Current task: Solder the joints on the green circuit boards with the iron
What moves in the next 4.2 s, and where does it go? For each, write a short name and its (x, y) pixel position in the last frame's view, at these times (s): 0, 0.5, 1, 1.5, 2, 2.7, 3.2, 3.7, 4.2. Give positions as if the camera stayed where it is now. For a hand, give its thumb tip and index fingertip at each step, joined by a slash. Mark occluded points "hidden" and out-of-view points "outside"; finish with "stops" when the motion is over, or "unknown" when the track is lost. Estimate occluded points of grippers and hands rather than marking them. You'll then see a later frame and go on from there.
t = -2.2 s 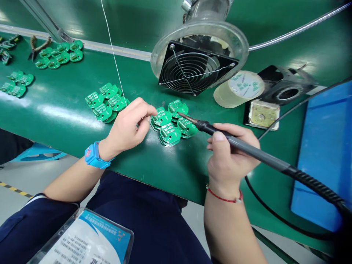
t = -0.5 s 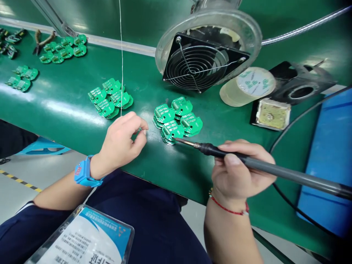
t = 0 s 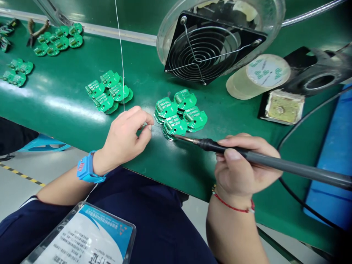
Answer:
black and grey soldering iron: (264, 160) (262, 159) (261, 159) (263, 157) (264, 158) (285, 156) stops
thin silver solder wire: (122, 67) (123, 68) (129, 72) (133, 72) (134, 72) (149, 57) (154, 57) (159, 58) (158, 57)
left hand: (145, 126)/(151, 130) (145, 126)/(151, 129) (153, 127)/(158, 132) (158, 128)/(161, 133) (159, 126)/(165, 128) (174, 117)/(176, 122) (178, 116)/(178, 121) (182, 118)/(181, 125) (188, 117)/(185, 126)
right hand: (224, 149)/(221, 144) (225, 148)/(222, 142) (224, 147)/(222, 142) (225, 146)/(223, 140) (226, 146)/(224, 140) (256, 148)/(257, 140) (252, 147)/(252, 138) (251, 146)/(251, 137) (253, 144)/(250, 136)

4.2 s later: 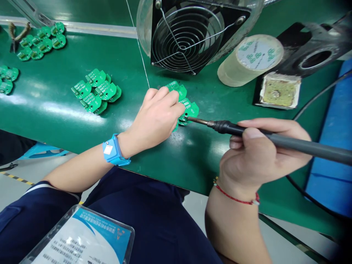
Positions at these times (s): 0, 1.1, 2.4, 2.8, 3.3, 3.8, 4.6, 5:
black and grey soldering iron: (277, 140) (290, 142) (256, 138) (230, 137) (228, 137) (229, 138) (233, 139) (214, 138)
thin silver solder wire: (140, 50) (87, 55) (67, 12) (103, 46) (121, 54) (116, 57) (120, 55) (132, 61)
panel of four green circuit boards: (178, 103) (171, 107) (92, 87) stops
left hand: (178, 110)/(176, 120) (153, 96)/(149, 96) (96, 88)/(95, 83) (145, 111)/(147, 116) (145, 109)/(146, 115) (147, 113)/(151, 116) (147, 109)/(156, 106) (170, 132)/(175, 127)
right hand: (245, 132)/(242, 124) (259, 131)/(259, 122) (225, 125)/(224, 118) (194, 125)/(192, 120) (190, 125)/(189, 121) (191, 125)/(191, 121) (194, 126)/(192, 120) (184, 128)/(187, 112)

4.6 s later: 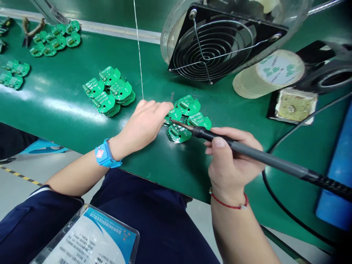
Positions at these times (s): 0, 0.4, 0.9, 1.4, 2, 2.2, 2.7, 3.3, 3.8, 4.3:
black and grey soldering iron: (256, 155) (234, 152) (255, 152) (280, 150) (272, 149) (273, 150) (271, 149) (275, 150) (291, 163) (275, 158)
thin silver solder wire: (140, 59) (153, 67) (137, 54) (134, 48) (137, 54) (140, 56) (144, 53) (140, 51) (148, 61) (149, 64)
left hand: (161, 115)/(169, 112) (186, 141)/(192, 137) (178, 126)/(173, 128) (162, 112)/(169, 113) (165, 110)/(170, 112) (168, 109)/(171, 113) (173, 106)/(174, 112) (166, 106)/(177, 106) (161, 130)/(164, 136) (164, 132)/(165, 137)
right hand: (212, 137)/(209, 130) (201, 138)/(206, 122) (220, 132)/(231, 118) (237, 133)/(234, 124) (228, 133)/(226, 125) (228, 133)/(226, 124) (228, 132)/(226, 124) (231, 133)/(229, 124) (246, 150)/(242, 144) (229, 149)/(224, 144)

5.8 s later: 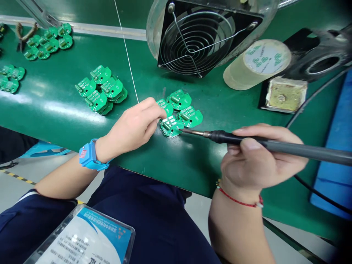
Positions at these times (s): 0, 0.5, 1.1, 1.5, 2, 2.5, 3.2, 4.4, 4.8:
black and grey soldering iron: (275, 146) (286, 142) stops
thin silver solder wire: (128, 60) (157, 59) (164, 60) (159, 60) (164, 59) (154, 56) (139, 64) (152, 64) (155, 65)
left hand: (157, 117)/(166, 119) (181, 116)/(179, 123) (186, 118)/(181, 127) (176, 117)/(185, 119) (180, 115)/(189, 118) (182, 110)/(186, 114) (167, 118)/(178, 123) (180, 119)/(188, 119) (183, 119)/(190, 122)
right hand: (241, 141)/(241, 132) (250, 136)/(248, 127) (247, 135)/(242, 128) (247, 135)/(241, 128) (249, 133)/(245, 126) (247, 133)/(243, 126) (249, 133)/(244, 126) (247, 135)/(241, 129) (246, 135)/(241, 129)

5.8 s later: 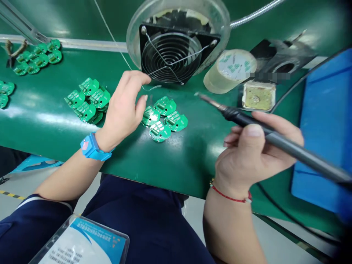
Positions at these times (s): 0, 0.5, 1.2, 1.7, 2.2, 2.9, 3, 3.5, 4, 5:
black and grey soldering iron: (272, 137) (240, 138) (236, 137) (235, 136) (239, 141) (211, 144) (211, 143) (207, 142) stops
thin silver solder wire: (122, 53) (106, 22) (106, 22) (106, 22) (115, 27) (95, 70) (95, 73) (99, 80) (112, 80) (112, 82)
panel of four green circuit boards: (164, 118) (164, 118) (88, 93) (88, 98) stops
left hand: (143, 99)/(152, 91) (146, 114)/(145, 114) (67, 87)/(66, 84) (69, 89)/(70, 84) (146, 96)/(148, 96) (136, 125)/(138, 129) (136, 123)/(137, 128) (140, 123)/(140, 127) (142, 123)/(143, 128) (142, 123)/(143, 128)
right hand: (246, 125)/(253, 114) (219, 121)/(232, 103) (219, 121)/(230, 104) (217, 122)/(228, 106) (214, 126)/(213, 117) (184, 136)/(180, 132) (183, 135)/(180, 131) (182, 135)/(179, 129) stops

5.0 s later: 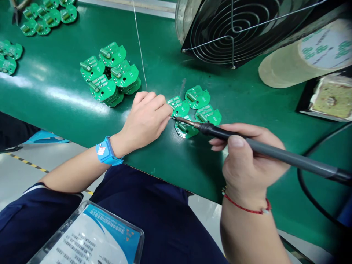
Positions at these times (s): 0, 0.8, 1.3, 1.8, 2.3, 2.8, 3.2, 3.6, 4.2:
black and grey soldering iron: (269, 151) (278, 153) (271, 153) (268, 153) (265, 152) (273, 157) (257, 157) (290, 150) (293, 150)
thin silver solder wire: (141, 51) (131, 56) (144, 54) (147, 58) (149, 48) (151, 43) (192, 49) (122, 27) (127, 33)
left hand: (169, 112)/(166, 118) (173, 118)/(173, 123) (160, 110)/(173, 103) (164, 114)/(178, 105) (164, 109)/(175, 101) (173, 123)/(190, 112) (216, 135)/(215, 137) (178, 122)/(180, 125) (160, 101)/(167, 103)
right hand: (226, 133)/(221, 126) (237, 134)/(233, 124) (228, 135)/(224, 125) (223, 135)/(221, 125) (222, 136)/(218, 126) (229, 138)/(230, 121) (213, 137)/(222, 119) (247, 131)/(260, 112) (242, 131)/(240, 121)

